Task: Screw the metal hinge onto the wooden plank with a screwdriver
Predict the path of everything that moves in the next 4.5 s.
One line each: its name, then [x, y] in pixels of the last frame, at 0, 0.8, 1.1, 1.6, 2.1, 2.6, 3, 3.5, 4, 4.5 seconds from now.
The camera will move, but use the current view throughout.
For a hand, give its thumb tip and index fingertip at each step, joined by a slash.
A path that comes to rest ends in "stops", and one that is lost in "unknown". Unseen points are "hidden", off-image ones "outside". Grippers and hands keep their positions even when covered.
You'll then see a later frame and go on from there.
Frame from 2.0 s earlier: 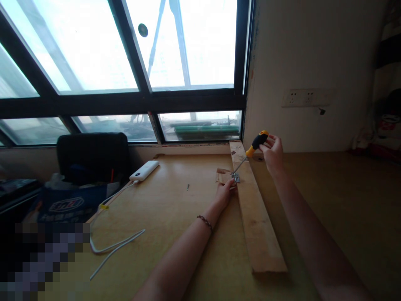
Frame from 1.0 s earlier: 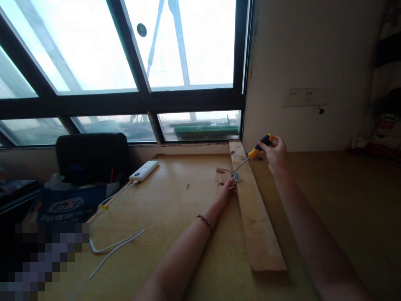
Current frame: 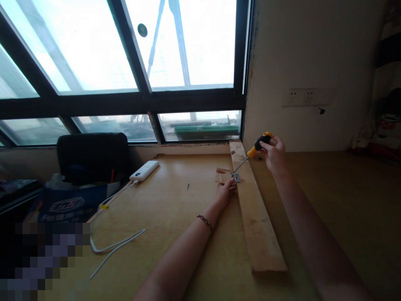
yellow and black screwdriver: [253, 151] [257, 155] [255, 153] [256, 153] [257, 153] [258, 155] [253, 152] [253, 151] [254, 152] [274, 155]
right hand: [260, 141]/[268, 135] [261, 141]/[271, 139] [263, 139]/[269, 138] [263, 139]/[272, 137] [265, 140]/[274, 136] [263, 143]/[277, 137] [260, 139]/[267, 135] [260, 141]/[268, 136] [256, 144]/[266, 138] [273, 162]/[279, 152]

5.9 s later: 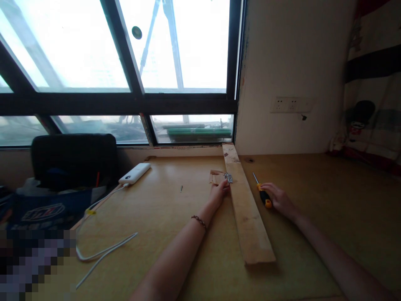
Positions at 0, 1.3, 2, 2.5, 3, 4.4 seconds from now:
left hand: [228, 179]/[228, 179] [226, 175]/[221, 168] [228, 172]/[231, 173] [228, 173]/[229, 173] [227, 174]/[227, 174] [189, 185]/[187, 183]
right hand: [271, 195]/[260, 190] [225, 186]/[227, 172] stops

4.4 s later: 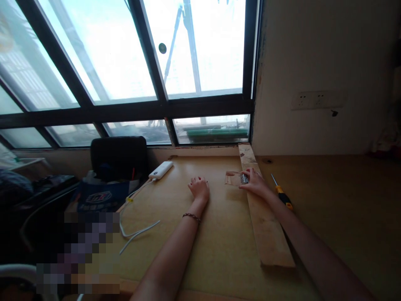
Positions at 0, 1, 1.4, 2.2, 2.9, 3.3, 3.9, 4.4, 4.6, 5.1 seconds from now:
yellow and black screwdriver: [281, 192] [281, 192] [281, 192] [281, 192] [281, 192] [281, 192] [281, 192] [281, 192] [275, 182] [282, 186]
small flat wood piece: [232, 178] [232, 178] [232, 178] [232, 178] [232, 179] [199, 174] [197, 181] stops
left hand: [206, 182]/[204, 181] [209, 182]/[210, 180] [208, 182]/[208, 181] [211, 182]/[213, 181] [227, 180]/[227, 185] [191, 177]/[193, 179] [191, 182]/[185, 181] [194, 180]/[190, 175] [213, 182]/[214, 175] [238, 196]/[245, 192]
right hand: [240, 187]/[243, 172] [240, 187]/[243, 173] [240, 187]/[243, 173] [241, 187]/[243, 173] [240, 187]/[242, 172] [239, 186]/[245, 165] [239, 186]/[246, 165] [246, 177]/[252, 165] [269, 182]/[271, 177] [285, 188]/[290, 186]

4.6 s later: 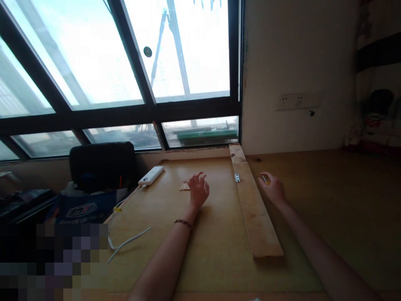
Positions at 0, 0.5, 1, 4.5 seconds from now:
yellow and black screwdriver: [264, 179] [272, 182] [304, 189] [252, 156]
left hand: [206, 184]/[206, 177] [231, 196]/[237, 192] [229, 176]/[230, 179] [239, 177]/[241, 179]
right hand: [259, 179]/[260, 175] [273, 184]/[278, 182] [318, 182]/[309, 188] [247, 153]/[252, 151]

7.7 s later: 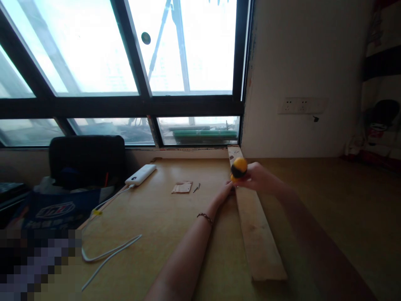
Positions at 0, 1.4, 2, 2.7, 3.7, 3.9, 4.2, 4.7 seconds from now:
yellow and black screwdriver: [238, 170] [250, 155] [250, 157] [245, 154] [245, 155] [244, 158] [246, 155] [249, 158]
right hand: [235, 184]/[234, 180] [243, 161]/[246, 157] [243, 163]/[245, 159] [242, 159]/[245, 151] [246, 153]/[252, 144] [240, 155]/[248, 147] [245, 153]/[251, 147] [246, 151]/[252, 150]

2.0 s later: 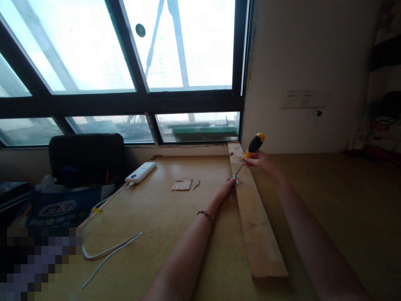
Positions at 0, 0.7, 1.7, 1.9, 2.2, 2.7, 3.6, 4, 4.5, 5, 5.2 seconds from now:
right hand: [243, 159]/[245, 156] [242, 155]/[245, 148] [246, 149]/[253, 140] [240, 152]/[248, 143] [245, 149]/[251, 143] [246, 147]/[253, 146] [244, 149]/[251, 148] [247, 147]/[255, 140] [251, 146]/[258, 138] [253, 145]/[259, 139] [252, 146]/[261, 139]

